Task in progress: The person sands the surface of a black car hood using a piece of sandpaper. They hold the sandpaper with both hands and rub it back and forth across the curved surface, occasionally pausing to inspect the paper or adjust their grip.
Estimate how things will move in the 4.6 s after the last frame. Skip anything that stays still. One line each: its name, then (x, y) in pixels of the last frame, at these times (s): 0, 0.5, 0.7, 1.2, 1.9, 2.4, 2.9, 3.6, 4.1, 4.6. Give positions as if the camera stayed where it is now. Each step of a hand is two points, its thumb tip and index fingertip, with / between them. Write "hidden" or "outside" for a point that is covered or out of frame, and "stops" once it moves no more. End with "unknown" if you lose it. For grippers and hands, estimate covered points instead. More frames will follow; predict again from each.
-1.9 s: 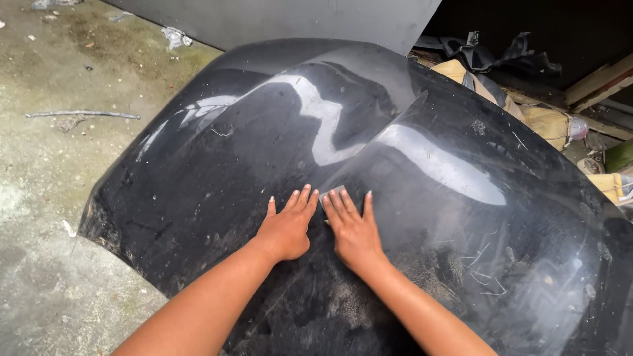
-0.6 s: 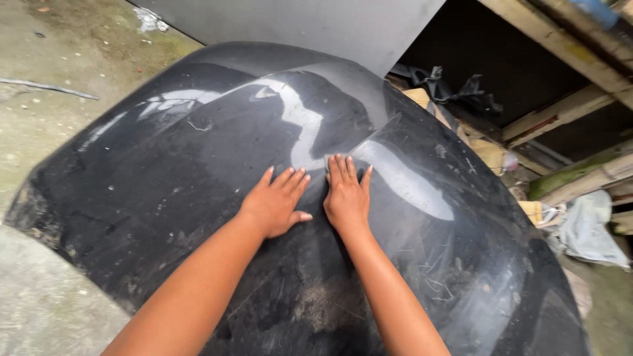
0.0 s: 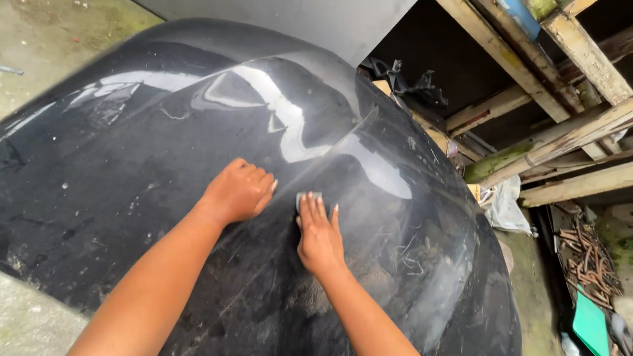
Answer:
gray piece of sandpaper: (309, 203) (328, 164) (321, 167) (330, 152) (334, 150) (343, 144) (336, 149) (342, 143) (337, 153) (322, 148)
left hand: (272, 188)/(268, 181) (287, 189)/(292, 175) (290, 192)/(294, 180) (302, 186)/(304, 173) (305, 184)/(307, 171) (306, 182)/(308, 169) (304, 182)/(310, 168) (306, 183)/(310, 169) (306, 173)/(309, 156) (304, 174)/(310, 158)
right hand: (299, 219)/(302, 196) (320, 180)/(324, 159) (313, 184)/(315, 163) (318, 166)/(325, 148) (324, 161)/(331, 145) (332, 154)/(341, 140) (327, 161)/(334, 144) (333, 153)/(339, 136) (333, 170)/(334, 150) (319, 167)/(316, 147)

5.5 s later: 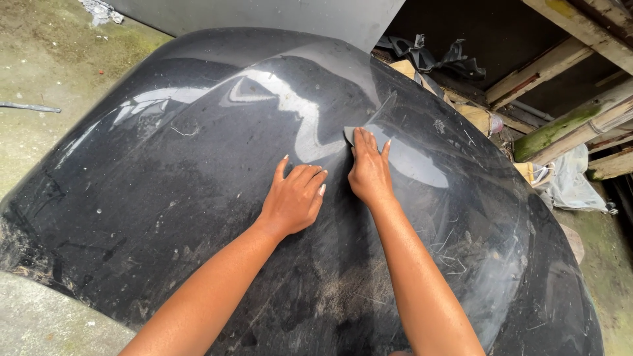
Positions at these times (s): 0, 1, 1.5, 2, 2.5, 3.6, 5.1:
gray piece of sandpaper: (356, 136) (346, 155) (358, 146) (353, 151) (389, 261) (394, 293) (292, 279)
left hand: (323, 188)/(325, 175) (326, 183)/(328, 170) (326, 183)/(329, 170) (327, 188)/(333, 174) (366, 274)/(385, 240) (396, 327)/(382, 265) (267, 295)/(279, 255)
right hand: (355, 150)/(357, 131) (349, 175)/(345, 150) (356, 162)/(358, 142) (354, 166)/(348, 148) (399, 252)/(401, 242) (408, 313)/(407, 273) (294, 290)/(289, 272)

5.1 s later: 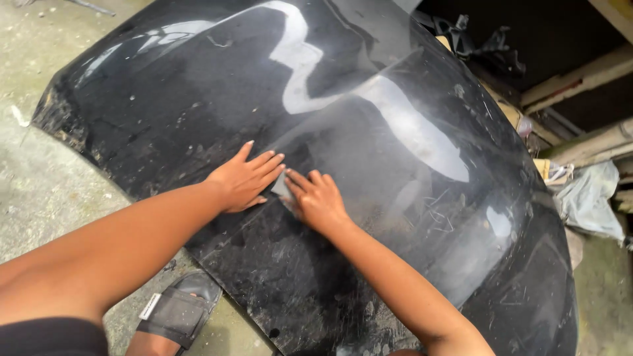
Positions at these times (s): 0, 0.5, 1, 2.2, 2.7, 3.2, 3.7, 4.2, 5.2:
gray piece of sandpaper: (287, 187) (308, 147) (323, 147) (329, 132) (313, 142) (311, 140) (334, 130) (333, 127) (338, 116)
left hand: (262, 199)/(280, 166) (266, 175)/(278, 143) (260, 184)/(277, 155) (270, 179)/(290, 150) stops
right hand: (287, 197)/(286, 180) (312, 160)/(310, 141) (330, 162)/(326, 140) (325, 147)/(329, 128) (309, 158)/(312, 138) (310, 156)/(311, 137) (334, 147)/(336, 128) (332, 141)/(334, 123) (333, 130)/(337, 113)

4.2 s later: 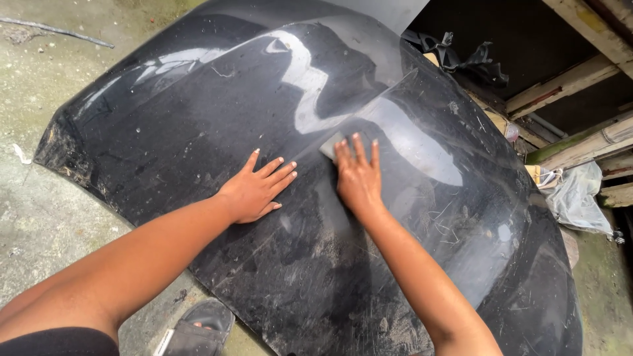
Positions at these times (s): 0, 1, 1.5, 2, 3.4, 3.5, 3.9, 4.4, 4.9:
gray piece of sandpaper: (336, 147) (341, 137) (342, 131) (326, 141) (295, 153) (302, 145) (300, 153) (326, 134) (340, 126)
left hand: (277, 205)/(293, 175) (278, 205)/(293, 175) (279, 204)/(293, 175) (278, 205)/(293, 176) (273, 201)/(284, 170) stops
right hand: (337, 162)/(337, 144) (337, 151)/(340, 134) (340, 146)/(344, 129) (325, 156)/(324, 138) (300, 166)/(295, 150) (304, 159)/(303, 142) (303, 167)/(299, 152) (325, 148)/(324, 134) (341, 141)/(340, 126)

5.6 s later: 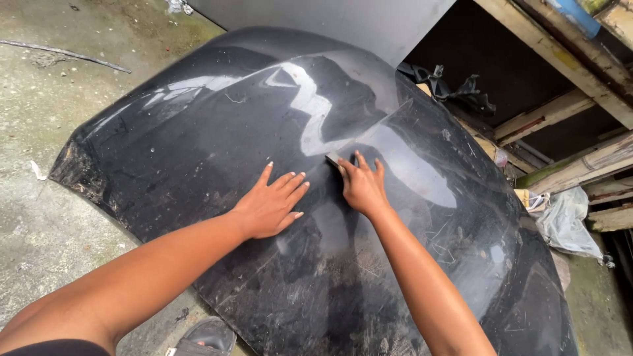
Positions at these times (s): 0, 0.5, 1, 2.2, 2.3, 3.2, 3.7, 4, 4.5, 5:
gray piece of sandpaper: (338, 163) (345, 217) (344, 223) (370, 226) (366, 225) (368, 237) (357, 235) (357, 231) (358, 226) (363, 235)
left hand: (300, 215)/(306, 186) (338, 249)/(334, 186) (352, 269)/(330, 193) (373, 252)/(355, 193) (371, 242)/(365, 200) (349, 235)/(361, 226) (351, 229)/(348, 213) (353, 224)/(345, 223) (349, 222)/(340, 229) (356, 225)/(348, 236)
right hand: (341, 170)/(339, 164) (361, 211)/(342, 218) (369, 218)/(346, 219) (373, 236)/(379, 246) (370, 234)/(377, 244) (386, 232)/(393, 202) (378, 222)/(378, 220) (382, 222)/(381, 222) (378, 226)/(392, 214) (366, 237)/(374, 217)

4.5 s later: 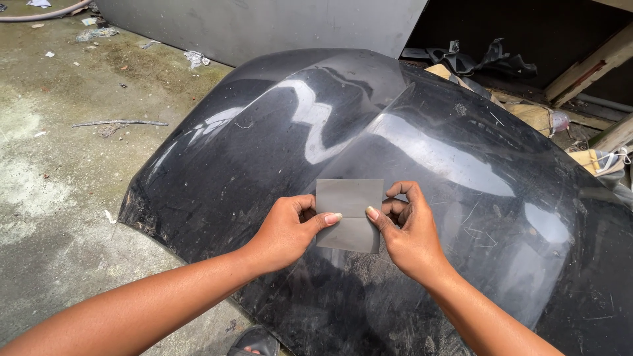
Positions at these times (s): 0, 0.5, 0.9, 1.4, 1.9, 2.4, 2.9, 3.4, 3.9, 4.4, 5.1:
gray piece of sandpaper: (349, 215) (350, 221) (349, 221) (337, 220) (343, 217) (337, 205) (336, 161) (332, 176) (325, 181) (330, 184) (329, 176)
left hand: (335, 211)/(332, 220) (337, 212)/(334, 225) (334, 217)/(331, 226) (323, 213)/(310, 224) (303, 200)/(298, 197) (283, 240)/(287, 208) (276, 227)/(280, 200) (274, 223)/(280, 195) (279, 222)/(286, 194) (287, 236)/(293, 205) (290, 248)/(296, 213)
right hand: (372, 213)/(386, 198) (354, 223)/(363, 203) (351, 219)/(361, 198) (336, 220)/(341, 203) (338, 212)/(339, 214) (352, 220)/(351, 205) (361, 174)/(354, 159) (350, 176)/(339, 165) (339, 193)/(329, 181) (338, 204)/(321, 178) (335, 199)/(324, 171)

